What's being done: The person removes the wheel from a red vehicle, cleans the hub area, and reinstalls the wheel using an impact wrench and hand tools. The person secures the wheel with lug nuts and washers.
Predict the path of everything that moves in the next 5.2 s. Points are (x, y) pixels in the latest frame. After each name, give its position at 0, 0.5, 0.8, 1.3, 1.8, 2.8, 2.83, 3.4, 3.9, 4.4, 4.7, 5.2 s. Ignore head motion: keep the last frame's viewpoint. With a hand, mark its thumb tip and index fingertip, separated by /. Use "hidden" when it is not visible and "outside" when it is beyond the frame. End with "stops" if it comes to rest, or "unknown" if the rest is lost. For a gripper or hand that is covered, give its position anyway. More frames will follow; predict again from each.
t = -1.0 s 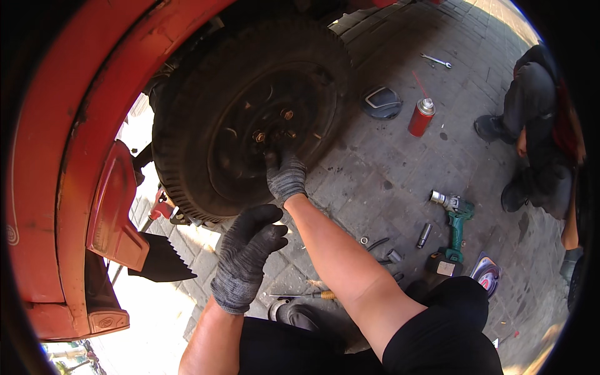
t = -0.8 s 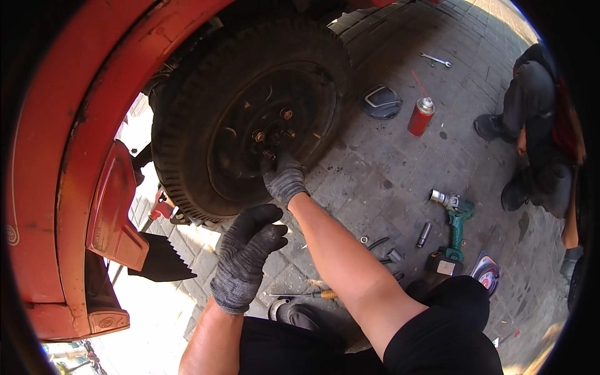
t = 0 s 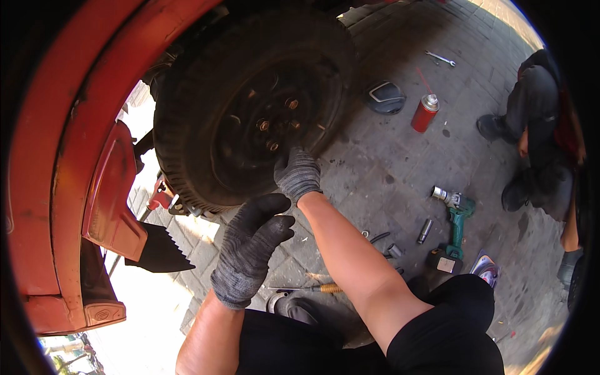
brass-colored lug nut: hidden hidden (389, 241) (389, 241) (389, 241) (406, 181) (389, 183) (287, 185) (318, 132) (299, 131) stops
small metal washer: (365, 233) (365, 233) (365, 233) hidden hidden (313, 198) (311, 193) hidden hidden hidden hidden hidden
left hand: (284, 220)/(283, 201) (263, 213)/(268, 195) (244, 204)/(257, 181) (243, 217)/(250, 191) (278, 213)/(276, 214) (318, 198)/(318, 199) (316, 194)/(316, 194) (267, 185)/(275, 176) (295, 205)/(295, 195) (288, 212)/(290, 200) stops
right hand: (276, 161)/(282, 151) (303, 169)/(306, 163) (364, 214)/(362, 210) (350, 237)/(350, 233) (293, 208)/(290, 202) (417, 189)/(415, 178) (398, 190)/(393, 177) (282, 188)/(277, 170) (312, 136)/(315, 131) (295, 131)/(300, 122) (295, 131)/(300, 120) (297, 130)/(304, 124)

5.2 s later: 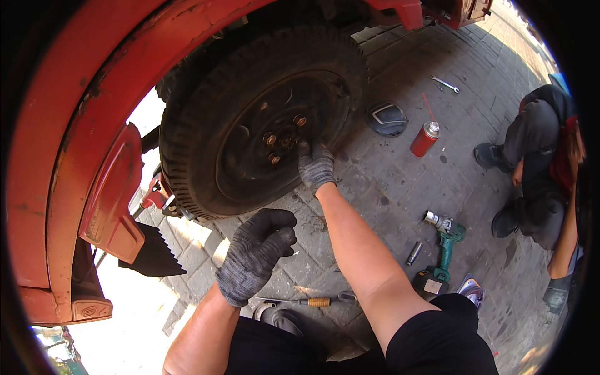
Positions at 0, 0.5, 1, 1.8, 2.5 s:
green cordless impact wrench: (445, 250) (445, 250) (445, 250) (445, 254) (444, 271)
wide chrome socket: (432, 217) (432, 217) (432, 217) (426, 216) (382, 305)
long steel socket: (413, 253) (413, 253) (413, 253) (413, 253) (399, 262)
left hand: (292, 233)/(293, 219) (292, 233)/(293, 220) (260, 217)/(263, 208) (317, 224)/(313, 215) (404, 279)/(401, 260)
right hand: (300, 146)/(306, 140) (302, 171)/(306, 160) (318, 173)/(322, 166) (434, 250)/(442, 240) (430, 283)/(431, 269)

